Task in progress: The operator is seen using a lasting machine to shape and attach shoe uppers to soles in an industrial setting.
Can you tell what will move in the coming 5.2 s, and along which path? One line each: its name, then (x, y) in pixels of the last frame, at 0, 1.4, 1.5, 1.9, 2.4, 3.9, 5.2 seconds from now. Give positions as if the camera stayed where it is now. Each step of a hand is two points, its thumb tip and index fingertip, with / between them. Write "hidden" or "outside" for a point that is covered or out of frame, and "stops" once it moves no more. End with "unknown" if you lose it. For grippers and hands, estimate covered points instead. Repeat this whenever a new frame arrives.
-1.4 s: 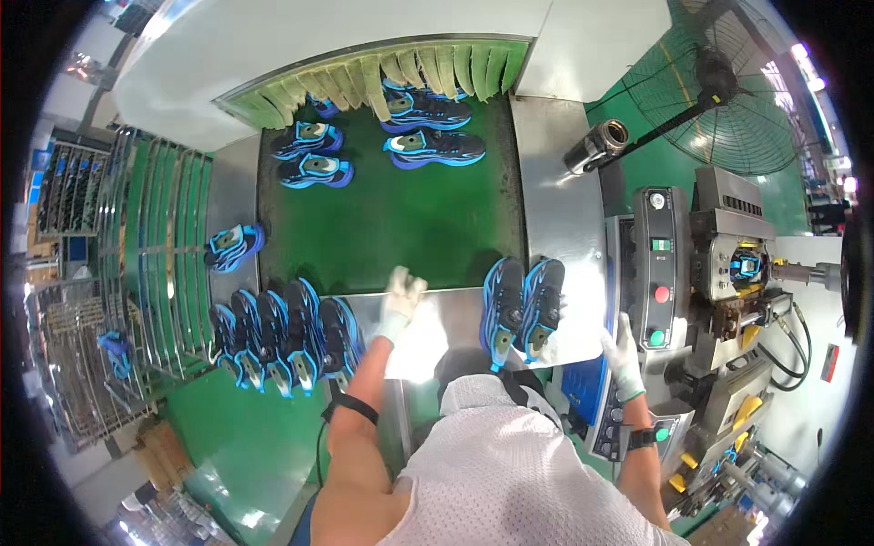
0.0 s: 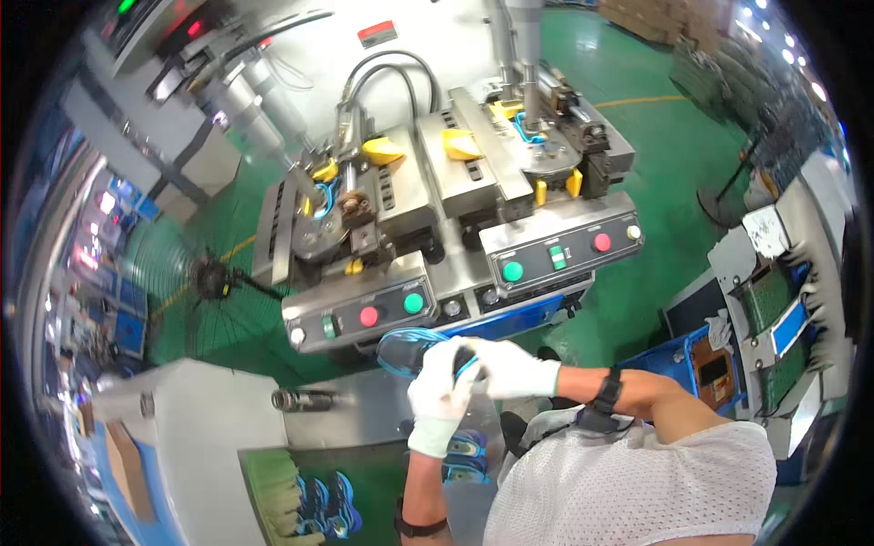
black and blue sneaker: (421, 354) (625, 219) (622, 221) (615, 214) (617, 201) (534, 145) (524, 142)
black and blue sneaker: (462, 442) hidden hidden hidden hidden hidden (433, 433)
black and blue sneaker: (527, 127) (527, 127) (527, 127) (527, 127) (527, 127) (504, 269) (448, 391)
left hand: (475, 362)/(462, 340) (516, 241)/(508, 238) (510, 243)/(502, 239) (506, 236)/(500, 233) (513, 202)/(500, 197) (483, 313)/(473, 302) (471, 429)/(441, 447)
right hand: (466, 388)/(463, 353) (655, 245)/(625, 238) (652, 248)/(624, 239) (647, 244)/(617, 233) (643, 235)/(615, 222) (537, 150)/(539, 151) (480, 388)/(457, 353)

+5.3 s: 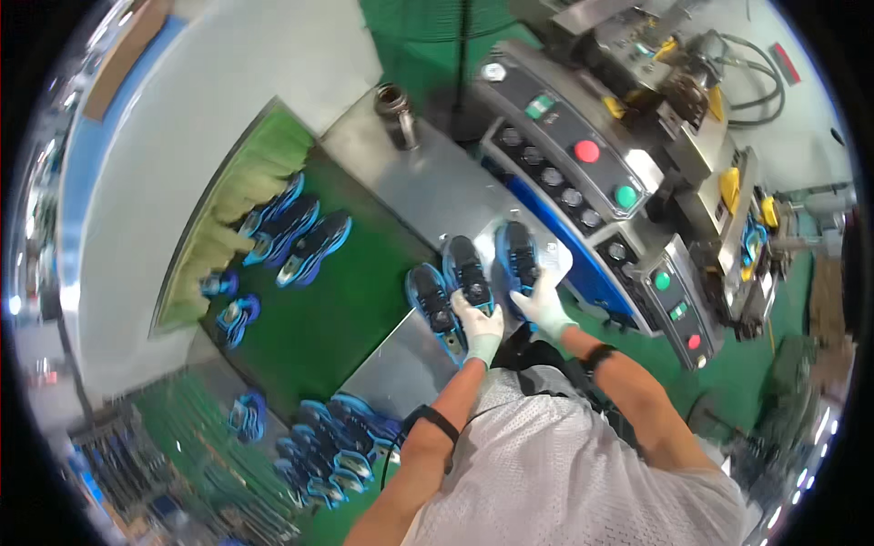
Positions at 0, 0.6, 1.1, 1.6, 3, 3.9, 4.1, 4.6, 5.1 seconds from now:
black and blue sneaker: (467, 277) (556, 305) (673, 478) (682, 516) hidden hidden hidden hidden hidden
black and blue sneaker: (519, 262) (595, 336) (644, 520) outside hidden hidden hidden hidden hidden
black and blue sneaker: (634, 53) (634, 53) (634, 53) (634, 53) (634, 53) (634, 53) (634, 53) (606, 70) (534, 126)
black and blue sneaker: (314, 250) (314, 250) hidden hidden (333, 254) (628, 236) (703, 252) (714, 253) (656, 98)
left hand: (495, 307)/(460, 289) (548, 341)/(536, 305) (657, 477)/(678, 464) (671, 516)/(687, 506) (335, 272)/(322, 259) (601, 160)/(596, 118) (614, 92)/(603, 66) (609, 68)/(596, 45) (508, 152)/(479, 117)
right hand: (514, 295)/(532, 265) (599, 344)/(605, 339) (633, 525)/(629, 526) outside (590, 369)/(598, 358) (650, 277)/(625, 256) (714, 306)/(690, 253) (715, 300)/(701, 264) (674, 104)/(659, 95)

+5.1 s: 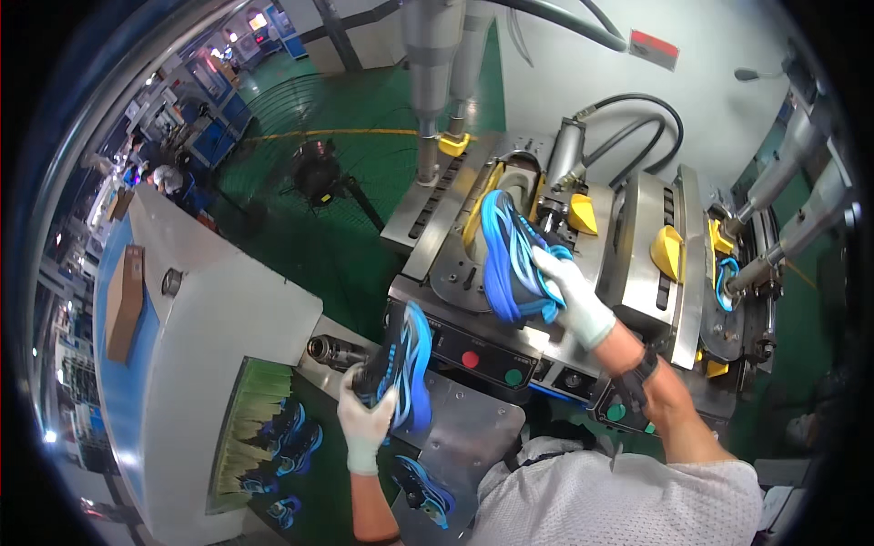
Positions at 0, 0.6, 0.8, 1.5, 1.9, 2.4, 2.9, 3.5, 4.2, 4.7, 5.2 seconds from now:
black and blue sneaker: (727, 281) (727, 281) (727, 281) (727, 281) (727, 281) (727, 281) (727, 281) (707, 308) (687, 341) (485, 467) (462, 440)
black and blue sneaker: (400, 369) (408, 536) (406, 517) (421, 503) stops
black and blue sneaker: (519, 259) (500, 226) (524, 195) (501, 193) stops
black and blue sneaker: (284, 511) (284, 511) (284, 511) (284, 511) (279, 509) (314, 511) (554, 515) (717, 476) (735, 395) (682, 284) (714, 293)
left hand: (393, 390)/(365, 368) (414, 537)/(392, 545) (428, 515)/(409, 530) (407, 517)/(390, 514) (279, 505)/(271, 507) (315, 506)/(312, 503) (570, 505)/(585, 481) (701, 306)/(684, 282) (656, 348)/(648, 334) (471, 482)/(455, 469) (481, 461)/(455, 457)
right hand: (539, 254)/(525, 248) (504, 205)/(508, 205) (528, 205)/(510, 191) (522, 378)/(508, 343) (528, 458)/(528, 429) (427, 509)/(429, 480) (556, 501)/(568, 476) (695, 499)/(700, 479) (732, 413)/(729, 401) (679, 283)/(689, 281) (625, 388)/(640, 349)

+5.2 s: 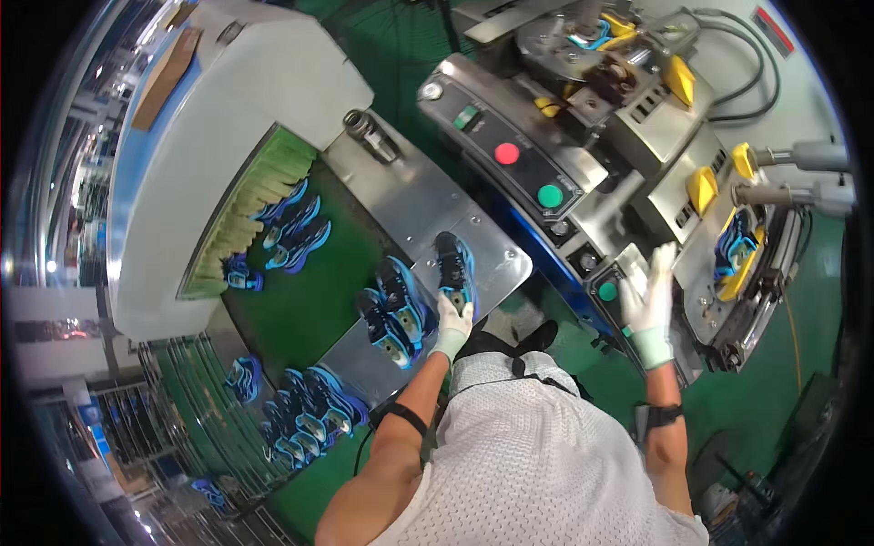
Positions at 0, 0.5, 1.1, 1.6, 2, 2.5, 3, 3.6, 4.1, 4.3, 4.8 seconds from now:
black and blue sneaker: (456, 273) (460, 285) (519, 315) (582, 545) outside outside hidden hidden hidden hidden hidden
black and blue sneaker: (403, 299) (403, 300) (487, 303) (614, 513) outside outside hidden hidden hidden hidden hidden
black and blue sneaker: (299, 244) (299, 244) (299, 244) (299, 244) (299, 244) (299, 244) (311, 248) (331, 262) (427, 270) (489, 240) (664, 242)
left hand: (465, 304)/(441, 290) (439, 320)/(405, 313) (479, 335)/(474, 320) (585, 498)/(595, 487) outside (600, 448)/(608, 439) (317, 231)/(309, 225) (332, 268)/(320, 256) (400, 270)/(404, 228) (451, 219)/(458, 175) (548, 68)/(537, 48)
right hand: (638, 285)/(668, 252) (481, 319)/(500, 280) (513, 333)/(527, 335) (563, 544)/(564, 541) outside (612, 495)/(627, 493) (563, 397)/(574, 390) (551, 360)/(562, 354) (460, 280)/(441, 282) (526, 272)/(505, 260) (667, 304)/(651, 270)

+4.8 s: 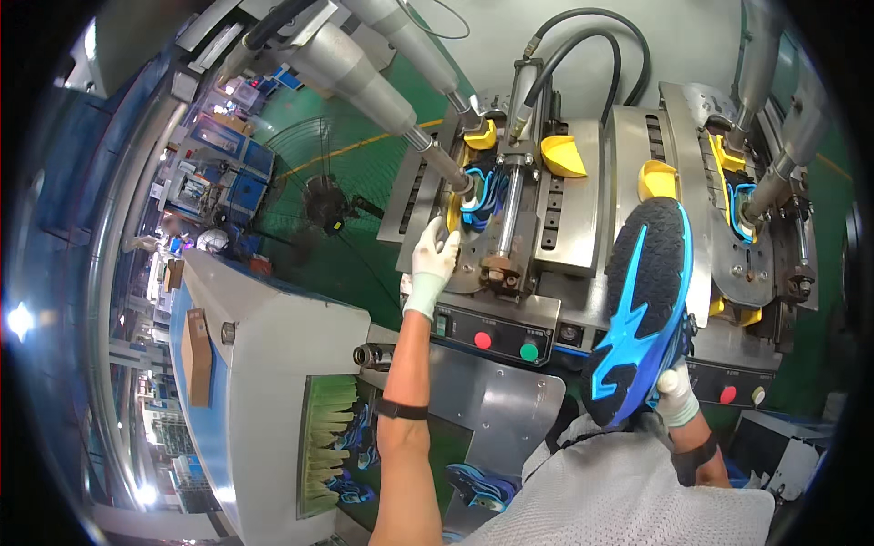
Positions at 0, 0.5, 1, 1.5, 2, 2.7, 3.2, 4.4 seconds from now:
black and blue sneaker: (481, 195) (489, 193) (420, 307) (424, 489) (465, 501) (458, 493) stops
black and blue sneaker: (639, 314) (639, 344) (508, 251) (509, 190) (497, 185) (473, 177) stops
black and blue sneaker: (354, 491) (354, 491) (354, 491) (354, 491) (354, 491) (354, 491) (360, 493) (724, 458)
left hand: (458, 235)/(440, 218) (487, 197)/(474, 192) (404, 335)/(408, 326) (426, 513)/(423, 514) (491, 510)/(472, 517) (391, 499)/(382, 505) (362, 490)/(361, 490) (686, 352)/(681, 309)
right hand: (660, 381)/(642, 344) (650, 401)/(652, 348) (531, 263)/(526, 253) (497, 187)/(503, 184) (473, 187)/(476, 166) (566, 367)/(546, 337) (575, 422)/(580, 396) (713, 471)/(724, 427)

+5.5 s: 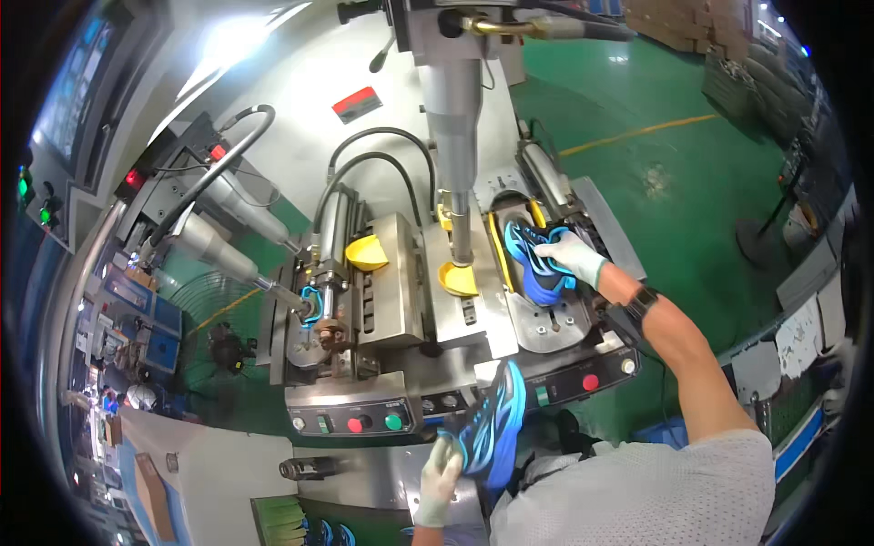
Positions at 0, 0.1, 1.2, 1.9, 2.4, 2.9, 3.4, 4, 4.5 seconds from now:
black and blue sneaker: hidden hidden hidden (434, 510) (666, 477) (808, 408) (802, 410) hidden hidden
black and blue sneaker: (488, 426) (473, 458) hidden (455, 502) (703, 489) (785, 490) hidden hidden hidden
black and blue sneaker: (538, 259) (527, 251) (521, 244) (521, 244) (521, 244) (521, 244) (521, 244) hidden hidden
black and blue sneaker: outside outside outside outside outside outside outside outside (367, 542)
left hand: (459, 449)/(448, 431) (451, 487)/(437, 474) (452, 540)/(435, 544) (457, 519)/(450, 518) (627, 502)/(633, 481) (789, 425)/(800, 396) (661, 445)/(657, 434) outside outside
right hand: (542, 257)/(546, 255) (524, 250)/(533, 243) (470, 499)/(459, 478) (468, 507)/(481, 506) (688, 508)/(692, 501) unknown

